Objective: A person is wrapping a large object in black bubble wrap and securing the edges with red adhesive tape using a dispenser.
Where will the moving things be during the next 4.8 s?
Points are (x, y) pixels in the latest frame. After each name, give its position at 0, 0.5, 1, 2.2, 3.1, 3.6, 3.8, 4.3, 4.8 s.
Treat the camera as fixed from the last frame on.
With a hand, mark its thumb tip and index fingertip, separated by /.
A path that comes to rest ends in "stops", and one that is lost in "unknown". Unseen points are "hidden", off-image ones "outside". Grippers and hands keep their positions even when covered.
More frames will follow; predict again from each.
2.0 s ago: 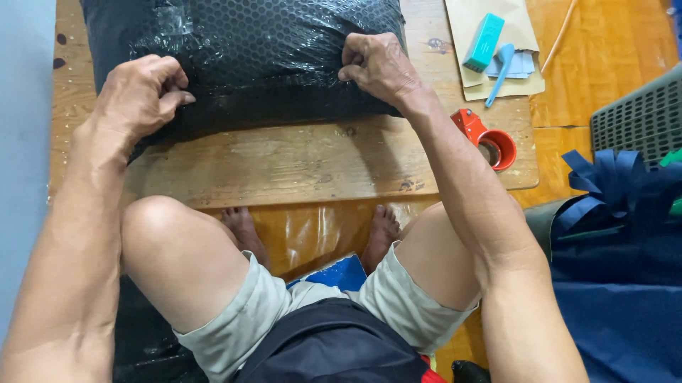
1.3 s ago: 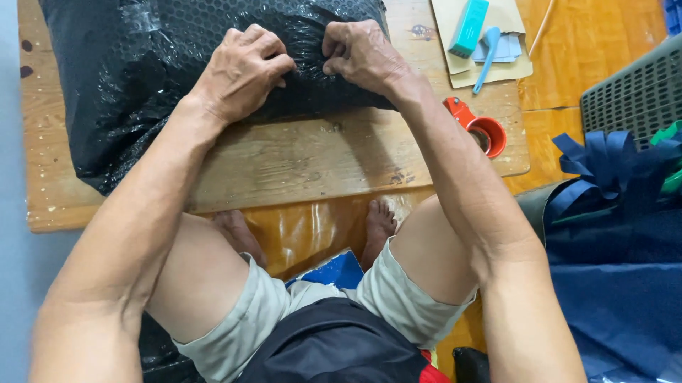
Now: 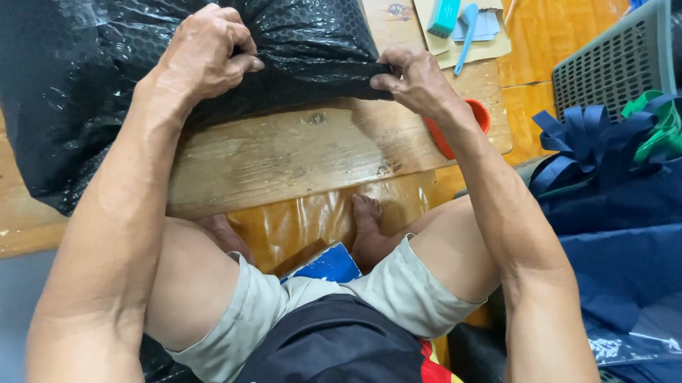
black bubble-wrapped package: (139, 48) (153, 51) (159, 42) (135, 48) (137, 46) (136, 52) (131, 51) (128, 38) (141, 34)
small piece of clear tape: hidden hidden hidden hidden (292, 31) (276, 45) (272, 12) (309, 23) (287, 31)
left hand: (254, 61)/(248, 56) (256, 62)/(250, 54) (251, 57)/(245, 52) (253, 61)/(249, 55) (254, 62)/(249, 60) (257, 62)/(250, 59) (258, 64)/(251, 60) (253, 59)/(248, 60) (247, 54)/(241, 30)
right hand: (378, 82)/(380, 73) (425, 82)/(426, 75) (436, 188)/(420, 186) (294, 156)/(297, 146) (310, 49)/(303, 32) (288, 51)/(278, 46) (292, 52)/(275, 19) (318, 37)/(315, 18) (314, 28)/(298, 28)

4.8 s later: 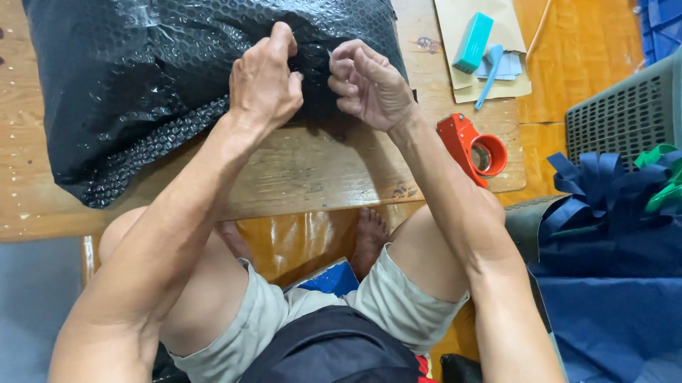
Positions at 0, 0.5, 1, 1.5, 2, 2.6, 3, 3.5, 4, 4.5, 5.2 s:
black bubble-wrapped package: (202, 48) (216, 54) (216, 54) (216, 54) (216, 54) (216, 54) (216, 54) (216, 54) (209, 35) (198, 36) (202, 23)
small piece of clear tape: (334, 54) (332, 52) (332, 57) (333, 55) (328, 68) (322, 65) (325, 56) (321, 48) (331, 41) (332, 40) (315, 64)
left hand: (287, 71)/(287, 48) (323, 55)/(328, 22) (324, 58)/(329, 25) (326, 69)/(321, 23) (317, 67)/(312, 24) (306, 69)/(298, 49) (309, 65)/(299, 46) (307, 54)/(300, 31) (291, 84)/(291, 69) (279, 65)/(287, 52) (281, 83)/(284, 54)
right hand: (360, 54)/(344, 53) (363, 46)/(345, 48) (357, 50)/(344, 52) (353, 51)/(339, 52) (342, 56)/(336, 60) (334, 58)/(321, 58) (353, 43)/(333, 57) (335, 57)/(329, 59) (346, 46)/(340, 49) (348, 40)/(345, 45) (326, 64)/(327, 68)

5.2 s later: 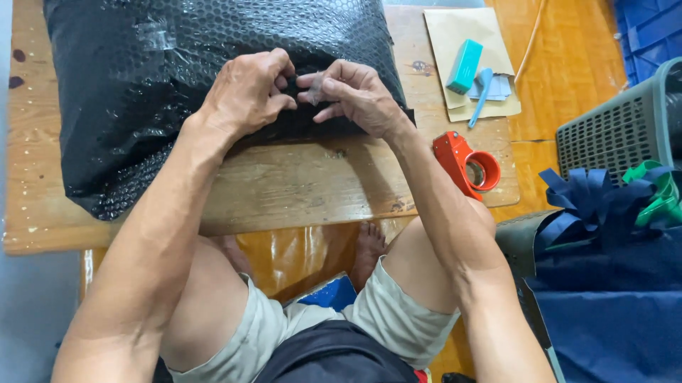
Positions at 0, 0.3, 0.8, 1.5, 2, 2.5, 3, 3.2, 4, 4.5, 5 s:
black bubble-wrapped package: (213, 53) (213, 56) (208, 63) (207, 63) (205, 62) (203, 60) (203, 61) (204, 61) (196, 63) (200, 61) (201, 55)
small piece of clear tape: (317, 88) (314, 85) (282, 121) (286, 110) (287, 109) (283, 103) (285, 110) (288, 106) (283, 105) (285, 106) (290, 100)
left hand: (284, 105)/(287, 79) (277, 96)/(276, 75) (277, 100)/(272, 79) (277, 99)/(270, 78) (273, 94)/(267, 77) (275, 95)/(268, 76) (275, 96)/(266, 77) (274, 89)/(265, 74) (266, 86)/(263, 70) (272, 91)/(263, 71) (274, 90)/(263, 71)
right hand: (327, 88)/(328, 92) (335, 79)/(334, 83) (307, 110)/(312, 110) (305, 95)/(312, 97) (298, 102)/(312, 94) (290, 96)/(310, 49) (287, 89)/(327, 37) (292, 77)/(324, 35) (288, 103)/(326, 30) (299, 107)/(324, 37) (304, 82)/(325, 33)

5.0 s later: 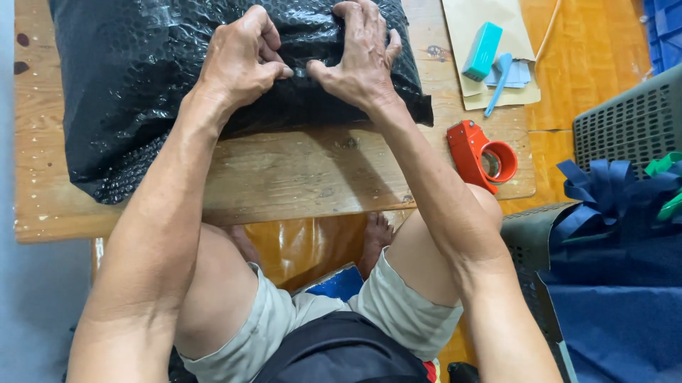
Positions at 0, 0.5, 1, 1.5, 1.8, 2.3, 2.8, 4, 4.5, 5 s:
black bubble-wrapped package: (208, 32) (210, 31) (270, 47) (288, 55) (270, 57) (289, 65) (290, 60) (282, 70) (276, 74) (279, 67)
small piece of clear tape: (305, 73) (306, 73) (338, 109) stops
left hand: (283, 70)/(272, 49) (282, 69)/(272, 51) (143, 7)/outside (173, 65)/(131, 59) (233, 140)/(197, 117) (224, 163)/(223, 167) (212, 164)/(216, 143) (219, 172)/(219, 164) (219, 158)/(219, 160) (198, 141)/(196, 152)
right hand: (314, 64)/(337, 11) (309, 55)/(332, 14) (413, 14)/(431, 11) (437, 37)/(428, 54) (362, 60)/(383, 14) (234, 151)/(238, 145) (239, 139)/(248, 139) (343, 47)/(358, 12) (244, 145)/(247, 143) (249, 134)/(250, 125)

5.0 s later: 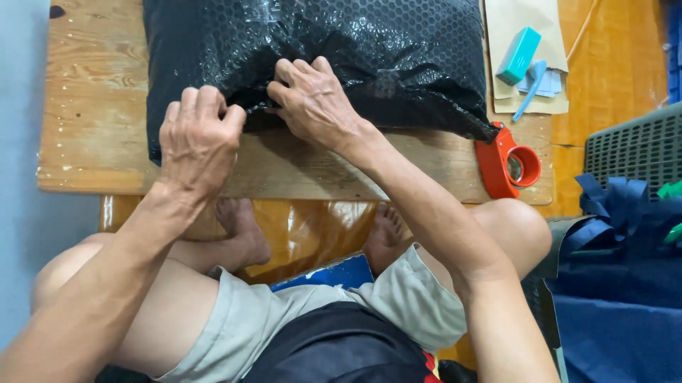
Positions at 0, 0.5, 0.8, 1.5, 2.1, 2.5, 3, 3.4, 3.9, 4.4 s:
black bubble-wrapped package: (318, 37) (314, 34) (318, 28) (297, 44) (286, 52) (310, 59) stops
red tape dispenser: (505, 161) (505, 161) (505, 161) (495, 150) (443, 223) (387, 238) (383, 241) (377, 241) stops
left hand: (224, 107)/(221, 118) (220, 108)/(221, 96) (223, 104)/(218, 90) (214, 103)/(216, 90) (188, 89)/(201, 89) (344, 197)/(344, 171) (360, 172)/(354, 168) (362, 203)/(344, 170) (355, 201)/(342, 173) (354, 196)/(340, 168)
right hand: (275, 106)/(279, 96) (268, 106)/(280, 93) (268, 96)/(285, 81) (473, 155)/(511, 150) (438, 234)/(437, 221) (387, 248)/(382, 242) (377, 256)/(376, 247) (363, 258)/(362, 251) (353, 274)/(364, 252) (355, 274)/(364, 255)

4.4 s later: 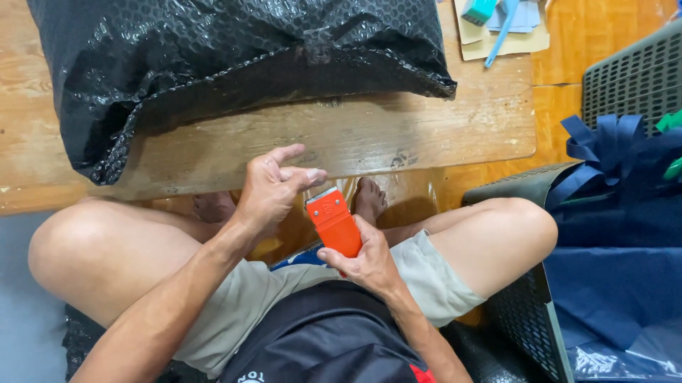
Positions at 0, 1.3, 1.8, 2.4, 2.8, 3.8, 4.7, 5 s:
red tape dispenser: (335, 223) (334, 221) (341, 214) (386, 198) (505, 124) (498, 131) stops
small piece of clear tape: (319, 187) (319, 185) (336, 186) (335, 178) (335, 172) (352, 166) (339, 185) (318, 190)
left hand: (314, 174)/(300, 145) (311, 176)/(296, 140) (336, 182)/(336, 150) (411, 288)/(427, 278) (355, 221)/(332, 123) (250, 173)/(330, 123) (291, 221)/(322, 140) (288, 236)/(304, 129)
right hand: (323, 256)/(334, 235) (324, 252)/(333, 227) (323, 237)/(333, 224) (370, 211)/(377, 203) (468, 137)/(507, 143) (370, 160)/(367, 139) (353, 172)/(361, 168) (334, 178)/(340, 178)

